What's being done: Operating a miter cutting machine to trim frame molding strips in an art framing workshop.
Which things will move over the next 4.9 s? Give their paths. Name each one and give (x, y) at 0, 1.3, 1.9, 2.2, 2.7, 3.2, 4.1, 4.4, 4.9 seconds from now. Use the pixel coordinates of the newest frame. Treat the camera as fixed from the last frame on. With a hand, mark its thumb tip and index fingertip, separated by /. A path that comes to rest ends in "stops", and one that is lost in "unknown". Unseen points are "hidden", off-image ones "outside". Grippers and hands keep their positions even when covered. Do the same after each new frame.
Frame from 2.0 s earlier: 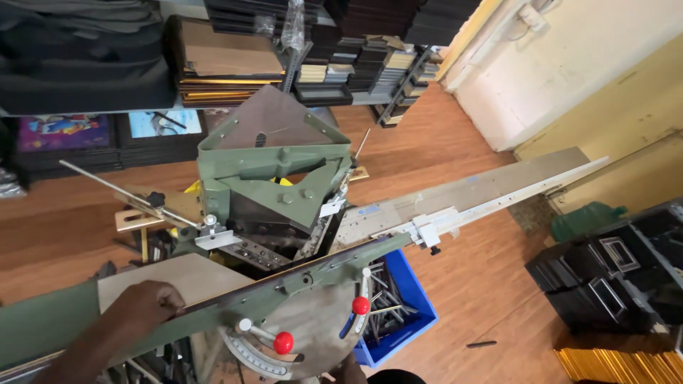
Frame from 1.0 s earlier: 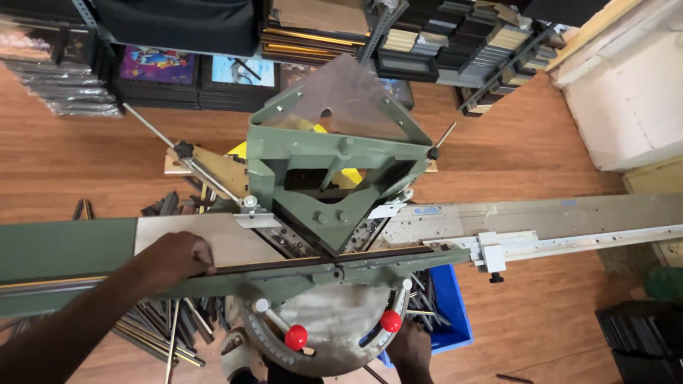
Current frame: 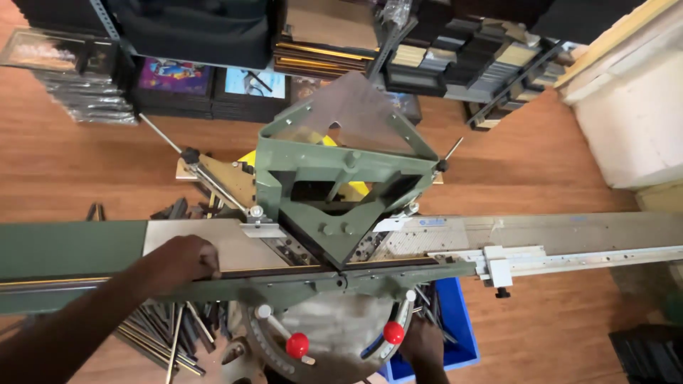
dark molding strip with gold edge: (229, 274) (155, 277) (158, 272) (170, 261) (224, 265) (253, 272) stops
short mitered molding piece: hidden (406, 254) (490, 236) (534, 330) hidden hidden hidden hidden hidden
machine feed lever with red knob: (422, 342) outside outside outside outside outside (412, 347) (410, 352) (421, 337)
left hand: (213, 267)/(214, 269) (231, 255)/(220, 258) (236, 264)/(222, 261) (233, 255)/(231, 250) (277, 261)/(287, 256) (237, 266)/(239, 267) (237, 270)/(229, 268) stops
right hand: (401, 327)/(408, 323) (453, 270)/(450, 260) (528, 271)/(525, 259) (510, 348)/(496, 359) (437, 358)/(447, 362) (352, 376)/(376, 345) (394, 330)/(400, 326) (393, 334)/(402, 335) (398, 326)/(406, 321)

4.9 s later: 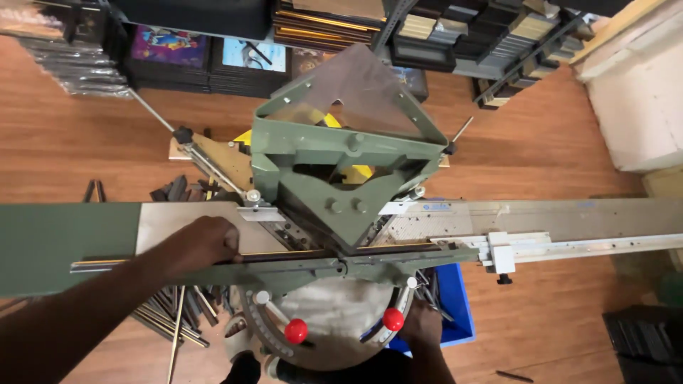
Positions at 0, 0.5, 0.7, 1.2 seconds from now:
dark molding strip with gold edge: (254, 257) (257, 259) (252, 251) (114, 251)
machine feed lever with red knob: (422, 324) (416, 342) (386, 365) (388, 374)
left hand: (237, 258)/(227, 254) (238, 261)/(229, 256) (234, 255)/(229, 252) (128, 261)/(123, 253)
right hand: (399, 312)/(407, 307) (395, 333)/(404, 328) (366, 358)/(379, 347) (445, 287)/(451, 268)

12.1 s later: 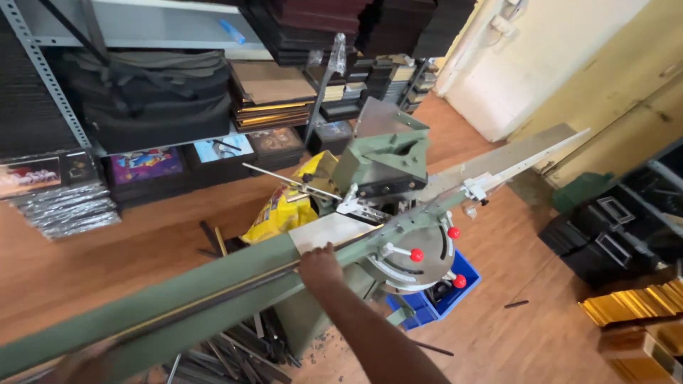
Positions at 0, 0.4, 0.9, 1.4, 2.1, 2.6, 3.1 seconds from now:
long dark molding strip with gold edge: (197, 306) (229, 301) (235, 295) (272, 280) (300, 270) (315, 260) (319, 255)
left hand: (147, 331)/(150, 319) (316, 242)/(312, 237) (315, 256)/(319, 251) (323, 255)/(339, 245) (328, 257)/(334, 251) (333, 254)/(338, 248) (340, 244)/(345, 242)
right hand: (301, 272)/(310, 265) (300, 292)/(304, 271) unknown

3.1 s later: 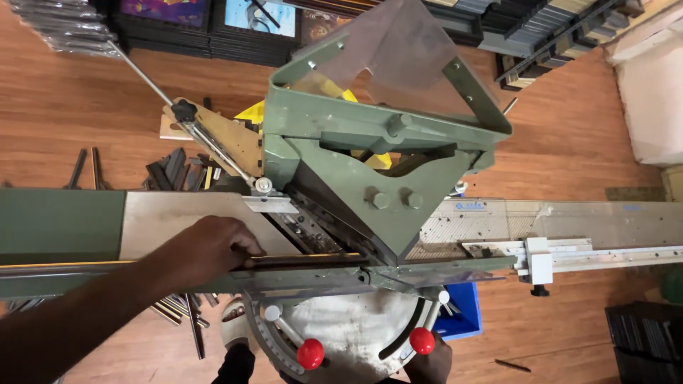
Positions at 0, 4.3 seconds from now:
left hand: (240, 257)/(254, 255) (276, 261)/(268, 258)

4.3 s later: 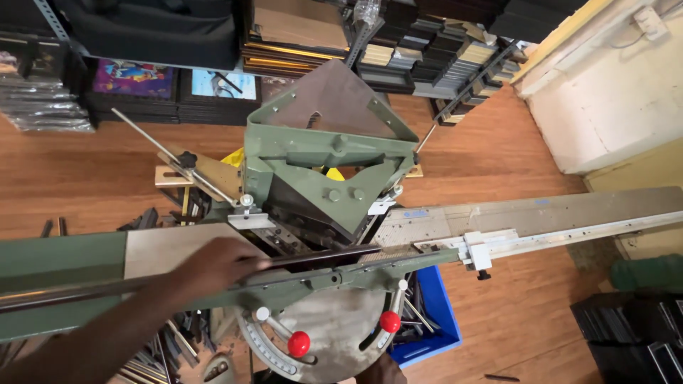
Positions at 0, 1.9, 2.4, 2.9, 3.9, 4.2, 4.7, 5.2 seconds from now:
long dark molding strip with gold edge: (192, 278) (248, 278) (226, 283) (218, 277) (220, 280) (220, 276) (221, 277) (203, 276)
machine feed lever with red knob: (380, 374) hidden (407, 354) (401, 360) (412, 343) (416, 323) (398, 367) (370, 382)
left hand: (266, 267)/(259, 268) (248, 276)/(252, 271) (248, 271)/(251, 273) (248, 269)/(250, 274) (248, 270)/(251, 272) (247, 268)/(250, 270) (252, 270)/(253, 271) (256, 268)/(256, 267)

